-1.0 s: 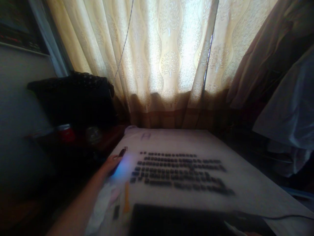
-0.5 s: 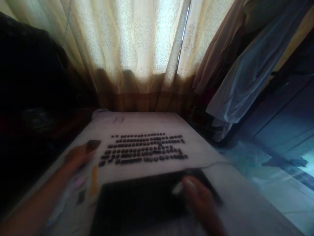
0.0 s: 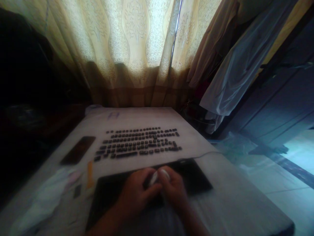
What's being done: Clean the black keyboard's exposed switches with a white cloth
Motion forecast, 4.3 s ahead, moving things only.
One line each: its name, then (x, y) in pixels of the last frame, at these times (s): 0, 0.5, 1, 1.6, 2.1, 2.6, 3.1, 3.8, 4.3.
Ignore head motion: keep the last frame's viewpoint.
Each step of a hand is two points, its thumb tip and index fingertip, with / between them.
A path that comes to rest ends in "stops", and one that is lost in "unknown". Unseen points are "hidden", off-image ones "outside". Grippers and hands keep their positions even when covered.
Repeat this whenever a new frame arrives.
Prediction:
small twisted white cloth: (159, 175) (157, 189) (162, 203) (156, 207) (161, 206) (157, 205) (156, 210) (156, 209) (159, 212)
left hand: (161, 185)/(159, 177) (152, 187)/(147, 189) (156, 205)/(151, 205) (151, 209)/(147, 206) (151, 210)/(147, 210) (148, 208)/(149, 199) (147, 207)/(146, 207) (147, 208)/(146, 201) (146, 209)/(149, 205)
right hand: (159, 170)/(158, 182) (150, 190)/(153, 195) (155, 205)/(152, 203) (154, 206)/(151, 207) (152, 205)/(152, 203) (154, 204)/(150, 198) (153, 208)/(146, 209) (151, 208)/(146, 207) (152, 209)/(149, 210)

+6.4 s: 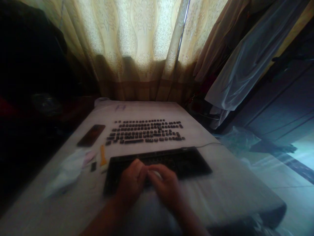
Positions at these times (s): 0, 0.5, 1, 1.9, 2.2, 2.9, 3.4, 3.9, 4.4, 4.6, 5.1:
small twisted white cloth: (155, 173) (157, 162) (153, 154) (151, 155) (151, 156) (149, 154) (147, 155) (148, 156) (148, 156) (149, 157) (151, 154)
left hand: (146, 166)/(144, 177) (138, 152)/(137, 167) (110, 150)/(113, 155) (112, 152)/(114, 154) stops
right hand: (149, 171)/(145, 171) (155, 160)/(152, 163) (153, 152)/(152, 155) (151, 153)/(150, 158) (152, 153)/(150, 158) (148, 151)/(146, 157) (148, 153)/(147, 158) (148, 153)/(146, 159) (148, 153)/(147, 158) (149, 154)/(148, 159) (150, 152)/(148, 156)

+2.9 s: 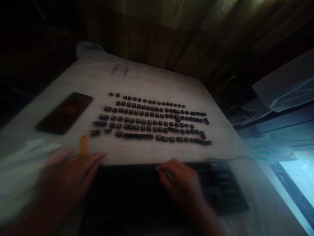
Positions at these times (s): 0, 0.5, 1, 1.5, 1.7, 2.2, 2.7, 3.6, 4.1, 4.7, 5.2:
small twisted white cloth: (163, 172) (159, 170) (159, 172) (161, 172) (162, 173) (168, 174) (161, 176) (158, 174) (163, 192) (144, 211) (139, 198)
right hand: (162, 168)/(158, 174) (161, 167)/(157, 174) (160, 167)/(156, 174) (161, 167)/(157, 175) (162, 169)/(159, 175) (167, 170)/(162, 175) (161, 170)/(157, 177) (160, 171)/(155, 178) (156, 185)/(152, 193) (135, 216)/(136, 210) (155, 209)/(146, 212)

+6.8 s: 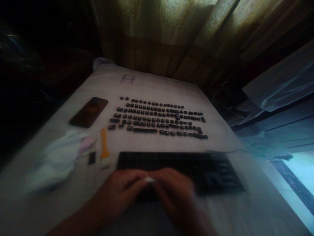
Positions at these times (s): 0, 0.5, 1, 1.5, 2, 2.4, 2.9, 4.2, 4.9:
small twisted white cloth: (150, 180) (160, 179) (179, 174) (194, 179) (199, 187) (204, 204) (195, 200) (194, 209) (191, 211)
left hand: (149, 181)/(154, 182) (161, 182)/(155, 184) (184, 170)/(174, 170) (194, 182)/(185, 172) (193, 184)/(194, 187) (198, 200)/(192, 201) (195, 211)/(194, 210) (192, 217)/(189, 204) (184, 214)/(190, 204)
right hand: (154, 181)/(146, 181) (168, 187)/(163, 185) (186, 182)/(176, 180) (202, 181)/(196, 184) (205, 182)/(202, 198) (219, 213)/(207, 209) (202, 193)/(192, 208) (203, 202)/(194, 219) (197, 218)/(189, 222)

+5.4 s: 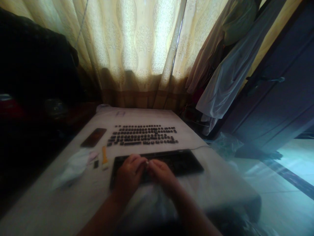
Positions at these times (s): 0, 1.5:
left hand: (144, 164)/(148, 163) (151, 162)/(150, 165)
right hand: (147, 159)/(149, 172) (153, 164)/(152, 166)

